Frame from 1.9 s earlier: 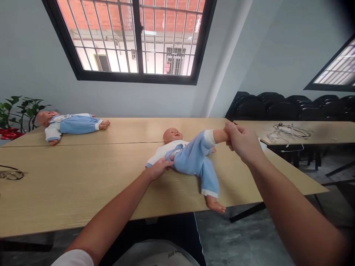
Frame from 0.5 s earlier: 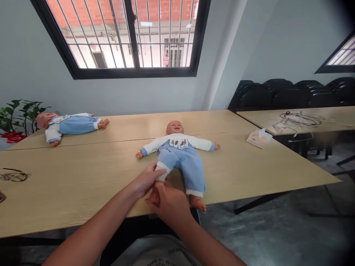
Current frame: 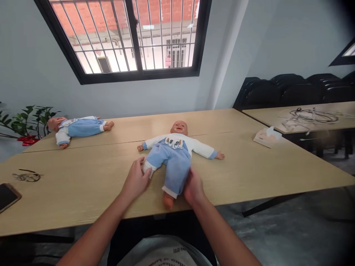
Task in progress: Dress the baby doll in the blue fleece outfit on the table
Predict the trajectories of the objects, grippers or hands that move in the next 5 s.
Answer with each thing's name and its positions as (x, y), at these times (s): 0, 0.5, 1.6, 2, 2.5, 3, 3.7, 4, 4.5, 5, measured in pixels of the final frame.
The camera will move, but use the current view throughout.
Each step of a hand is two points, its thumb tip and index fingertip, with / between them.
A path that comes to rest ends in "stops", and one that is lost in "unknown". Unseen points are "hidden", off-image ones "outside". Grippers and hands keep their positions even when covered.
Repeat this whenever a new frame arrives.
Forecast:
left hand: (151, 168)/(146, 158) (161, 193)/(156, 185) (174, 220)/(172, 205) (155, 155)/(156, 153) (159, 149)/(159, 149) (162, 144)/(162, 144) (163, 149)/(162, 143) (163, 146)/(164, 145) (162, 149)/(163, 147) (156, 143)/(158, 142)
right hand: (189, 165)/(184, 164) (173, 159)/(172, 157) (179, 169)/(189, 159) (193, 168)/(194, 156) (159, 139)/(155, 135) (156, 139)/(153, 134) (161, 131)/(159, 121) (161, 130)/(160, 119) (162, 127)/(161, 116) (167, 130)/(158, 125)

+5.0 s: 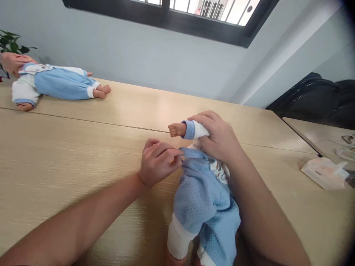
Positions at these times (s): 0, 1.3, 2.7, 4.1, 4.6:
baby doll in blue and white fleece outfit: (206, 179) (201, 180) (197, 181) (191, 172) (188, 172)
left hand: (175, 152)/(181, 154) (181, 152)/(177, 149) (158, 153)/(157, 145) (148, 148)/(148, 144) (156, 152)/(154, 145)
right hand: (202, 134)/(187, 120) (186, 139)/(185, 142) unknown

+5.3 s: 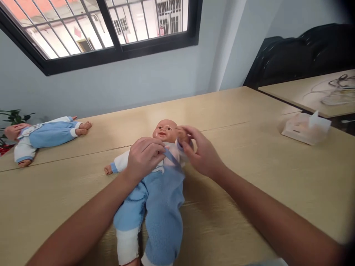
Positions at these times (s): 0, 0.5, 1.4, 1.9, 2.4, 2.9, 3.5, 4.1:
baby doll in blue and white fleece outfit: (160, 176) (159, 176) (158, 176) (157, 178) (157, 178) (156, 181) (156, 181) (156, 184)
left hand: (162, 149)/(163, 152) (160, 151)/(158, 157) (174, 178)/(170, 164) (175, 181)/(170, 166) (174, 178)/(170, 165) (173, 183)/(175, 175) (173, 186)/(175, 177) (154, 180)/(162, 167)
right hand: (184, 144)/(180, 131) (176, 169)/(175, 169) (183, 160)/(192, 167) (187, 166)/(191, 170) (188, 168)/(196, 174) (181, 164)/(190, 172) (179, 152)/(183, 161) (187, 151)/(195, 159)

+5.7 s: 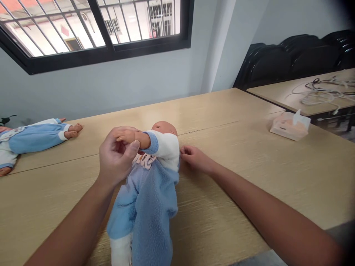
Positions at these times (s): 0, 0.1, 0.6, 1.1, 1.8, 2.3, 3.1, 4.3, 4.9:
baby doll in blue and white fleece outfit: (151, 176) (151, 176) (153, 174) (156, 174) (160, 167) (152, 173) (143, 187) (140, 195) (143, 195)
left hand: (140, 139)/(135, 136) (142, 140)/(137, 135) (142, 141)/(138, 136) (196, 176)/(193, 169) (118, 233)/(119, 229) (126, 233)/(128, 230) (120, 252)/(126, 250) (115, 265)/(126, 261) outside
right hand: (178, 155)/(187, 156) (178, 156)/(183, 162) (179, 160)/(184, 164) (185, 142)/(178, 159) (190, 152)/(182, 147) outside/(159, 253) outside outside outside

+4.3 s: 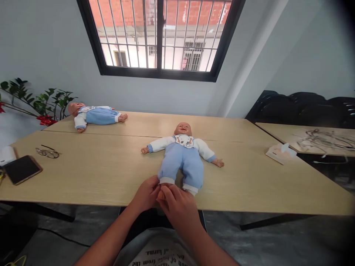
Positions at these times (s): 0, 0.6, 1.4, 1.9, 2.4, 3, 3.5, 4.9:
left hand: (163, 184)/(167, 186) (159, 203)/(160, 208) (184, 210)/(186, 200) (187, 210)/(184, 206) (188, 210)/(188, 207) (174, 153)/(176, 154) (168, 142)/(167, 144) (166, 138)/(169, 137)
right hand: (163, 195)/(162, 189) (169, 208)/(167, 205) (194, 203)/(193, 205) (203, 178)/(200, 171) (198, 152)/(198, 152) (196, 146)/(195, 144) (165, 168)/(167, 167) (193, 143)/(189, 139)

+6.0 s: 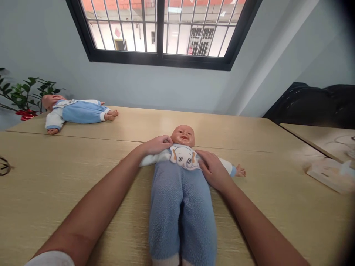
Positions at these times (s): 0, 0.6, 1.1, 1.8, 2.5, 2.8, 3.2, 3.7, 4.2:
baby doll in blue and white fleece outfit: (183, 174) (182, 175) (185, 175) (202, 154) (252, 128) (258, 126) (260, 122) stops
left hand: (173, 145)/(172, 146) (167, 141)/(164, 146) (181, 157)/(175, 161) (129, 131)/(131, 136) (135, 135)/(136, 141) (138, 135)/(137, 142) (129, 126)/(131, 130) (108, 114)/(109, 110) (106, 116)/(106, 114)
right hand: (199, 160)/(193, 151) (210, 156)/(209, 152) (188, 197)/(178, 179) (191, 164)/(186, 152) (241, 126)/(244, 124) (252, 127)/(254, 125) (248, 131)/(250, 127) unknown

